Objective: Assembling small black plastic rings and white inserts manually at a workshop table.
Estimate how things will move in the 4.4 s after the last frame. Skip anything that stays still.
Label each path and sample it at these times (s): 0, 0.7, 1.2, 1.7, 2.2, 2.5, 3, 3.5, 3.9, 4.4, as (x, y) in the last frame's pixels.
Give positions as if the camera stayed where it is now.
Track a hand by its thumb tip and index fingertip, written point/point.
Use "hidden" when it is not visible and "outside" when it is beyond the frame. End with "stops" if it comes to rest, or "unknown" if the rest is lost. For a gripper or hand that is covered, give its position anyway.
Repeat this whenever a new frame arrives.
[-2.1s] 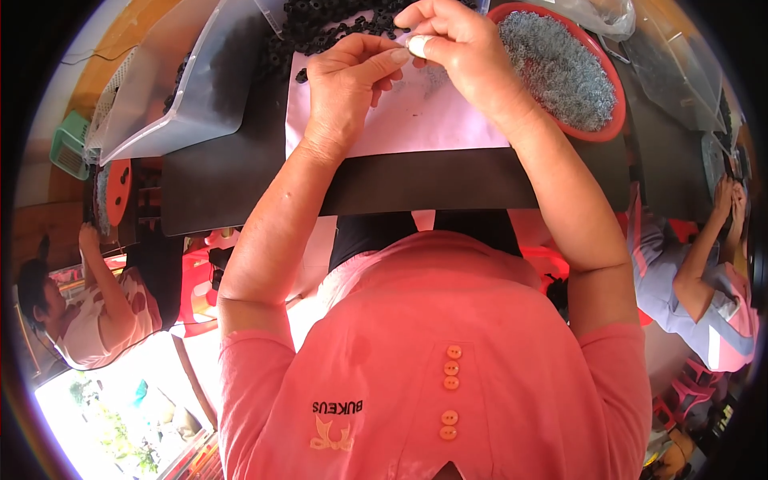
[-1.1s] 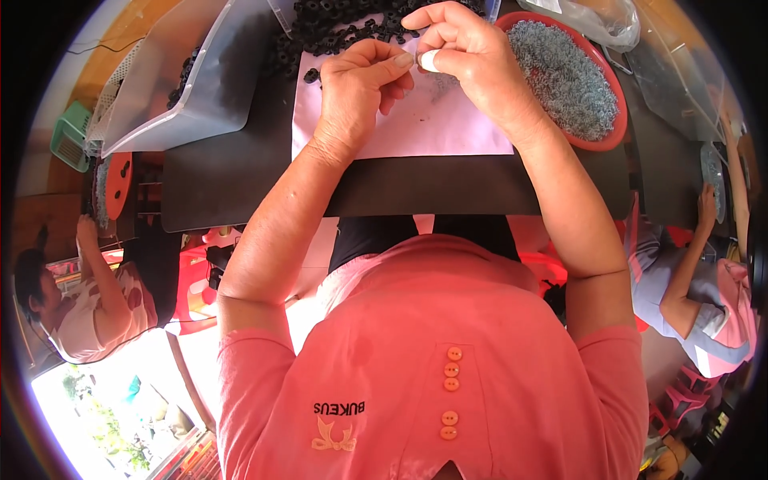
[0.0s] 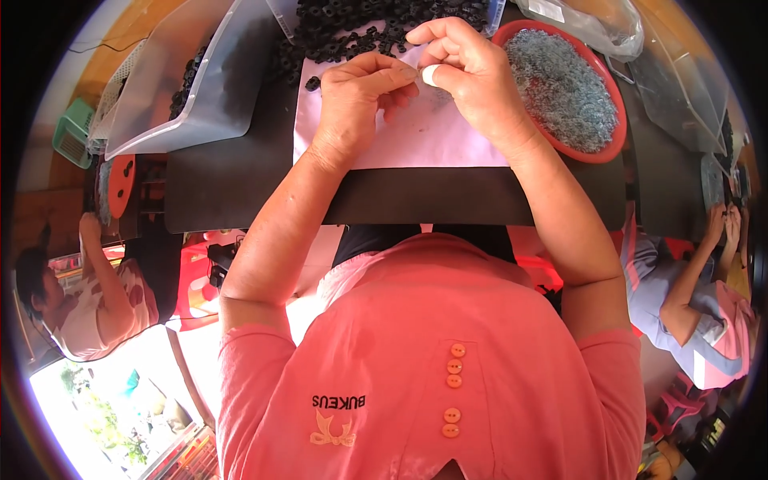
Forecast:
small metal spring: (420, 72) (408, 81) (412, 79) (417, 77) (449, 47) (449, 47) (427, 60) hidden hidden hidden
black plastic ring: hidden hidden hidden hidden hidden (393, 35) (418, 71) (386, 52) (356, 36) (354, 36)
left hand: (409, 72)/(409, 75) (399, 74)/(393, 63) (404, 77)/(395, 62) (403, 76)/(396, 66) (398, 39)/(391, 23) (394, 43)/(389, 33) (415, 75)/(414, 69) (382, 54)/(381, 54) (347, 37)/(351, 39) (349, 38)/(351, 40)
right hand: (432, 72)/(415, 43) (417, 80)/(408, 55) (429, 71)/(417, 56) (425, 70)/(414, 56) (461, 45)/(454, 31) (457, 48)/(451, 32) (436, 54)/(428, 40) (428, 65)/(411, 44) (420, 48)/(412, 42) (407, 55)/(401, 48)

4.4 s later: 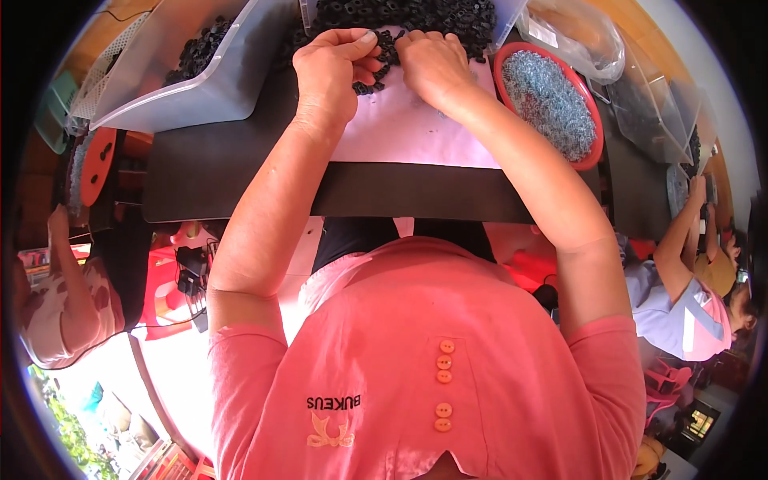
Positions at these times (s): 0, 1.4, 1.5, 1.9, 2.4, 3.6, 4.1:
black plastic ring: (377, 35) (407, 49) (407, 50) (408, 54) (413, 59) (406, 57) (413, 58)
left hand: (373, 36)/(372, 38) (404, 52)/(404, 49) (405, 54)/(406, 51) (410, 58)/(408, 53) (411, 62)/(411, 57) (402, 59)/(403, 60) (407, 56)/(410, 60)
right hand: (414, 62)/(408, 54) (433, 44)/(419, 42) (431, 44)/(417, 44) (428, 50)/(416, 48) (433, 59)/(427, 51) (416, 74)/(419, 54) (413, 69)/(424, 52)

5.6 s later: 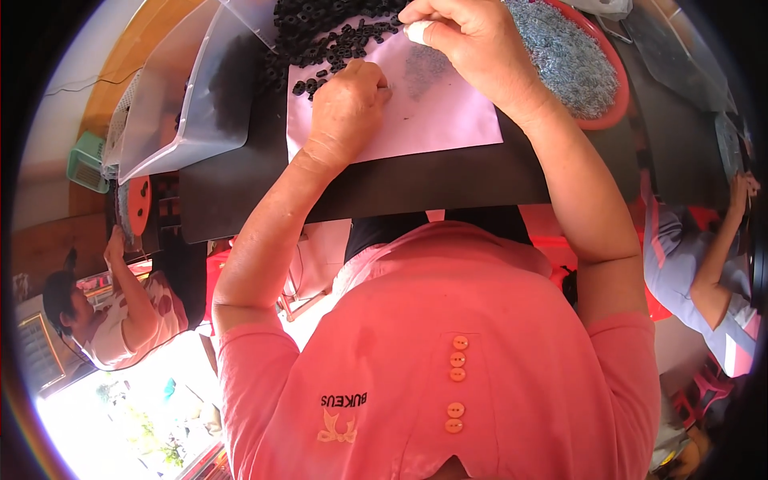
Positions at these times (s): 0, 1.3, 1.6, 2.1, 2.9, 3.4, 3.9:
tangle of small metal springs: hidden (397, 75) (397, 72) (387, 70) (385, 63) (394, 66) (391, 68)
left hand: (385, 92)/(378, 84) (392, 76)/(391, 81) (388, 74)/(389, 82) (378, 68)/(383, 77) (376, 64)/(375, 67) (385, 69)/(386, 74) (388, 75)/(384, 73)
right hand: (417, 22)/(412, 14) (406, 61)/(384, 51) (405, 64)/(384, 51) (402, 64)/(378, 44) (401, 60)/(377, 40) (405, 57)/(380, 31) (398, 54)/(379, 30)

